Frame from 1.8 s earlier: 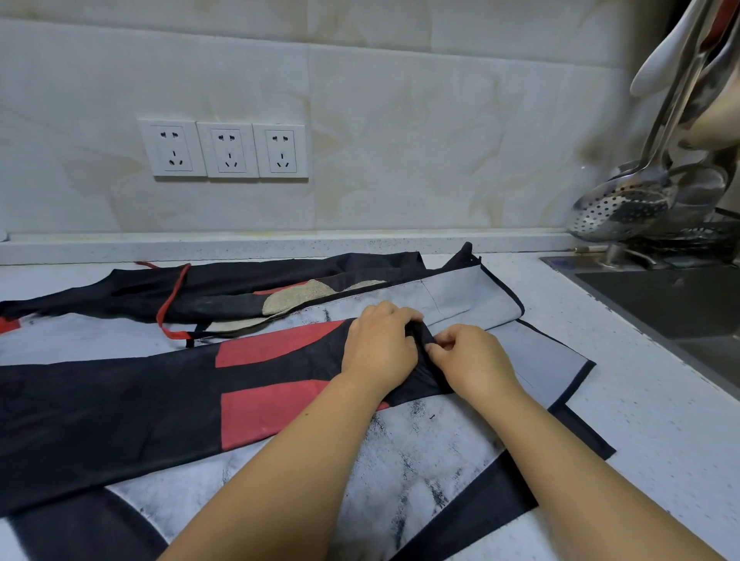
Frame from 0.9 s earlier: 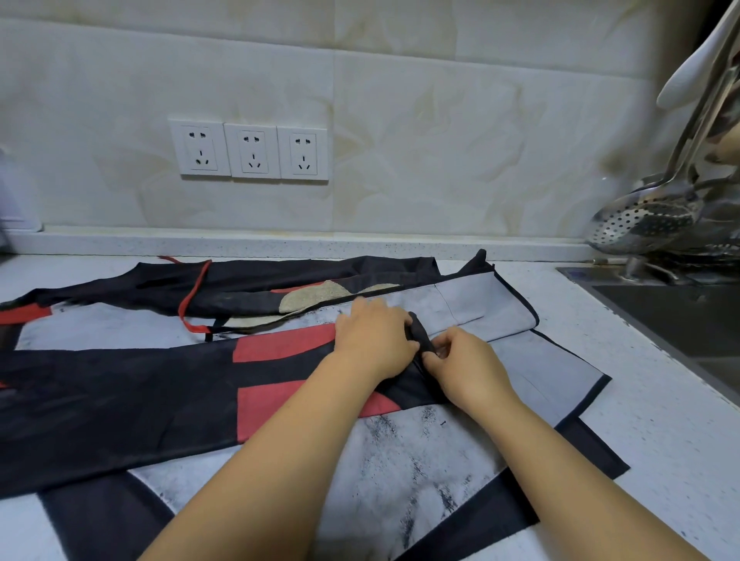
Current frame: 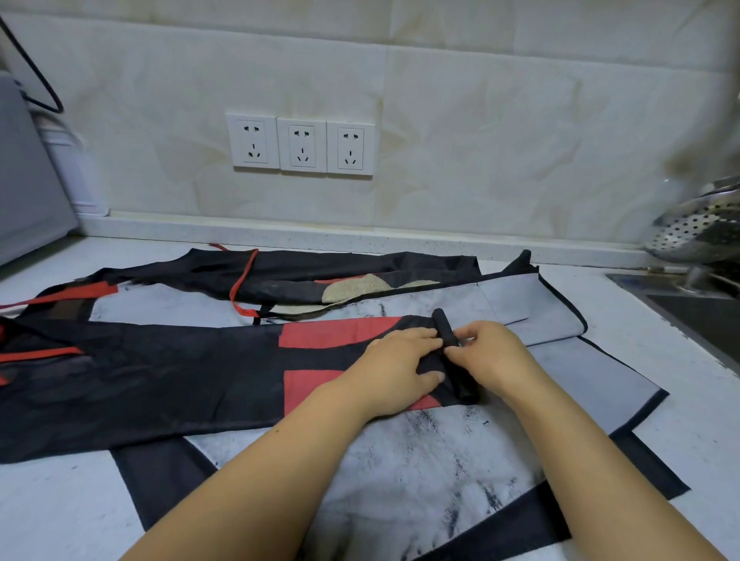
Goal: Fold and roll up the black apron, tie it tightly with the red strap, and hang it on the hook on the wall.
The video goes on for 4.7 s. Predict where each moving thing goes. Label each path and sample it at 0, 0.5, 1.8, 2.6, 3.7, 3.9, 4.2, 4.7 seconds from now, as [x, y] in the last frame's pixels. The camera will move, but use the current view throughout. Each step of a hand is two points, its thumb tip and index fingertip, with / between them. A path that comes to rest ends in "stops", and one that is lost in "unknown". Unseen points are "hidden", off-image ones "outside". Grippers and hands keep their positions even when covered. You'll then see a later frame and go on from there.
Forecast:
black apron with red straps: [231, 376] [222, 378] [211, 378] [191, 381] [154, 383] [153, 384] [157, 382] [148, 384]
left hand: [441, 369]/[443, 329] [418, 355]/[430, 325] [416, 373]/[407, 327] [377, 363]/[380, 349] [350, 380]/[351, 334] [366, 383]/[354, 342] [366, 399]/[348, 323] [345, 390]/[337, 351]
right hand: [446, 348]/[448, 338] [435, 335]/[428, 337] [412, 344]/[421, 348] [388, 348]/[404, 354] [355, 346]/[363, 334] [352, 342]/[355, 333] [354, 352]/[364, 350] [333, 344]/[339, 346]

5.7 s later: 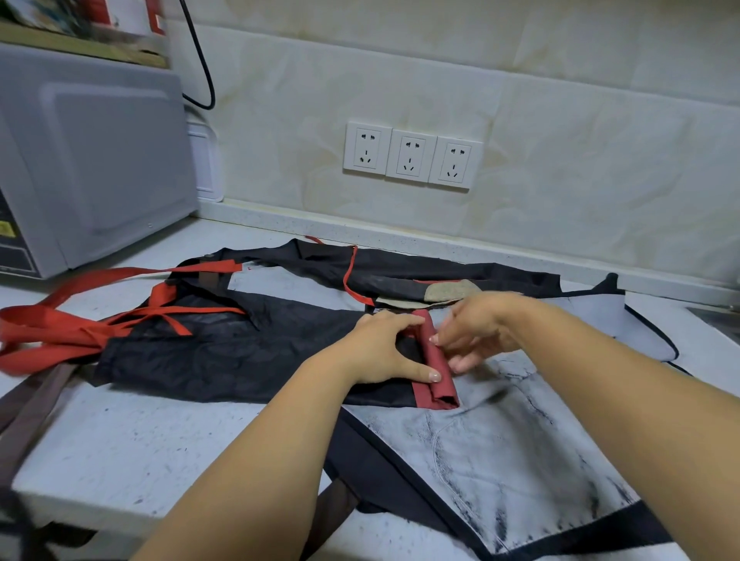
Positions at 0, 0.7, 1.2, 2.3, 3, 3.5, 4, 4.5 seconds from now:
black apron with red straps: [277, 350] [260, 351] [255, 351] [249, 353] [242, 347] [358, 343] [420, 376] [411, 367]
left hand: [436, 379]/[425, 318] [383, 351]/[386, 338] [389, 347]/[384, 325] [388, 365]/[359, 335] [362, 371]/[322, 366] [409, 402]/[412, 378] [406, 392]/[408, 383] [447, 406]/[429, 388]
right hand: [428, 348]/[440, 352] [397, 338]/[403, 326] [390, 353]/[398, 350] [351, 346]/[354, 341] [324, 323]/[321, 312] [434, 330]/[448, 320] [467, 414]/[501, 415] [423, 350]/[433, 349]

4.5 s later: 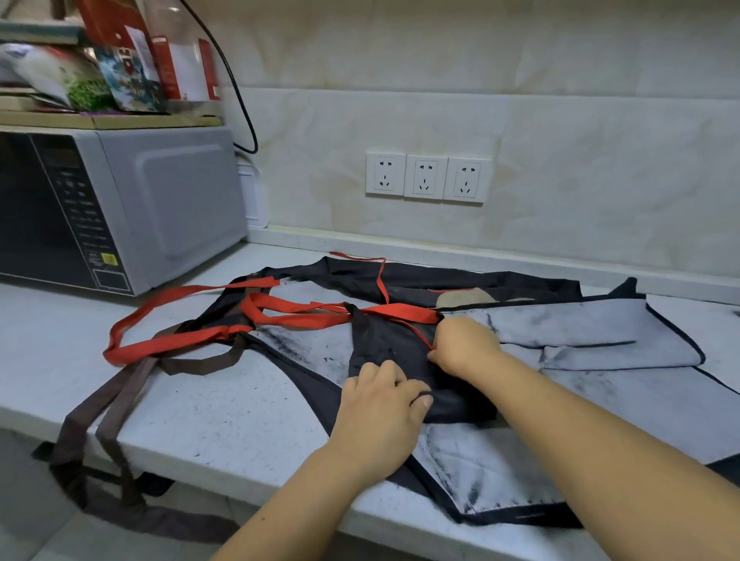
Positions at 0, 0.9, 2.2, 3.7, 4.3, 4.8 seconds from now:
black apron with red straps: [414, 364] [416, 362] [397, 368] [410, 366] [408, 352] [419, 345]
left hand: [432, 393]/[429, 383] [428, 377]/[447, 371] [393, 322]/[395, 337] [388, 375]/[391, 367] [394, 352]/[386, 348] [387, 332]/[395, 323]
right hand: [429, 351]/[440, 351] [555, 366]/[576, 345] [412, 378]/[419, 381] [437, 394]/[436, 381] [430, 350]/[451, 359] [433, 339]/[450, 348]

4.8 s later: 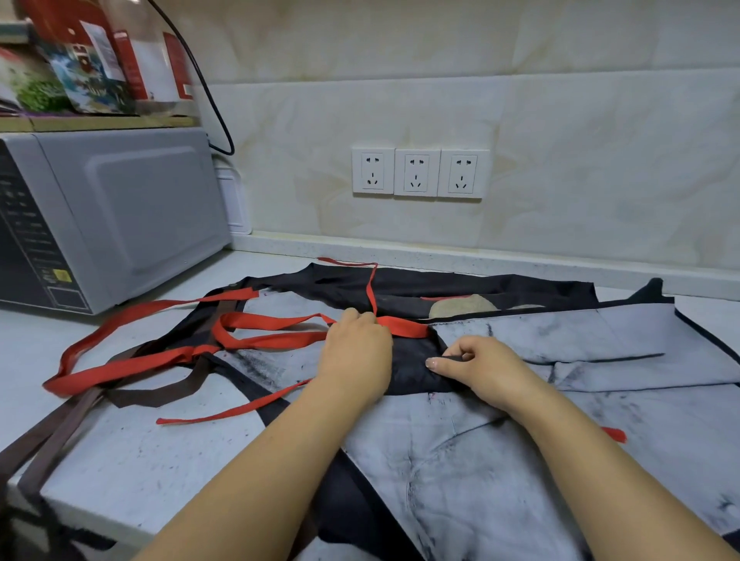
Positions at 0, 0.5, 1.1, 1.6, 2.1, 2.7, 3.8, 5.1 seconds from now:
black apron with red straps: [407, 364] [415, 362] [416, 371] [411, 366] [424, 356] [431, 341] [410, 298] [468, 353]
left hand: [370, 349]/[381, 338] [409, 383]/[404, 356] [398, 348]/[404, 341] [388, 341]/[401, 332] [437, 368]/[430, 348] [440, 347]/[429, 346] [420, 271]/[428, 289] [481, 330]/[496, 363]
right hand: [423, 358]/[443, 368] [424, 352]/[443, 368] [429, 340]/[430, 334] [423, 369]/[446, 362] [435, 344]/[453, 336] [531, 305]/[537, 297] [488, 318]/[478, 331] [585, 272]/[565, 275]

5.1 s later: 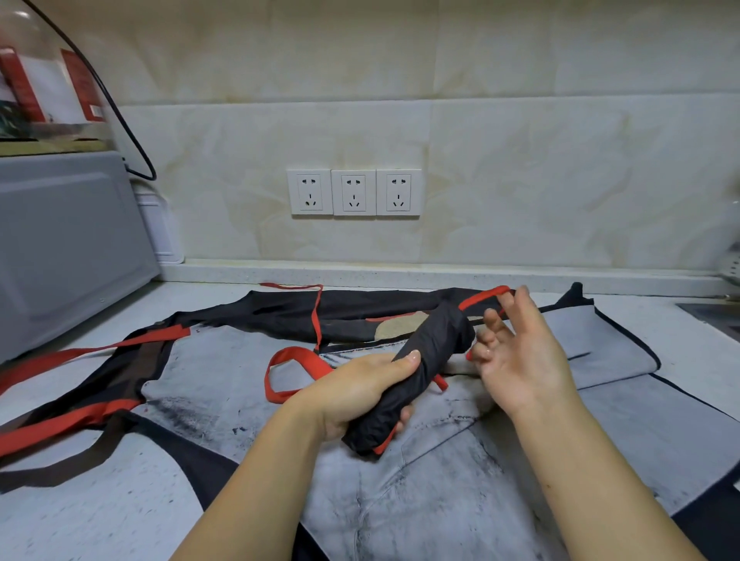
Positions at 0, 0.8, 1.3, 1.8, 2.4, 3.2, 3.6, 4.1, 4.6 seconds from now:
black apron with red straps: [410, 376] [398, 357] [405, 372] [385, 392] [405, 395] [404, 420] stops
left hand: [421, 352]/[437, 385] [401, 327]/[424, 359] [411, 343]/[438, 376] [380, 334]/[398, 336] [385, 337]/[400, 309] [412, 369]/[429, 374] [423, 371]/[431, 380] [407, 351]/[424, 365] [405, 378]/[417, 370]
right hand: [512, 285]/[496, 289] [426, 351]/[421, 355] [423, 346]/[403, 319] [411, 351]/[414, 375] [410, 351]/[426, 392] [421, 361]/[399, 344] [420, 350]/[407, 356] [425, 343]/[423, 354] [426, 366]/[415, 364]

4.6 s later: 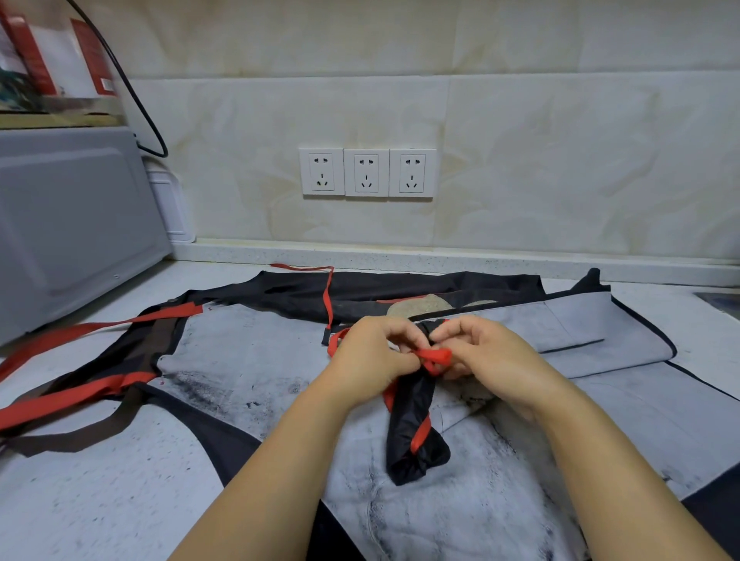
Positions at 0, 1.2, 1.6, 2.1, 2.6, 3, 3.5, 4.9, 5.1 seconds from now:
black apron with red straps: [414, 399] [403, 366] [403, 392] [409, 391] [410, 384] [408, 385] [413, 388] [406, 396] [407, 398]
left hand: [417, 359]/[430, 350] [393, 333]/[388, 341] [425, 346]/[429, 348] [432, 348]/[438, 359] [427, 357]/[432, 352] [423, 362]/[432, 354] [426, 350]/[426, 343] [408, 354]/[400, 361] [410, 348]/[408, 357]
right hand: [439, 347]/[428, 345] [466, 344]/[466, 351] [428, 348]/[437, 334] [456, 343]/[428, 329] [425, 361]/[433, 371] [444, 343]/[415, 339] [438, 348]/[428, 362] [422, 357]/[420, 372] [426, 392]/[411, 362]

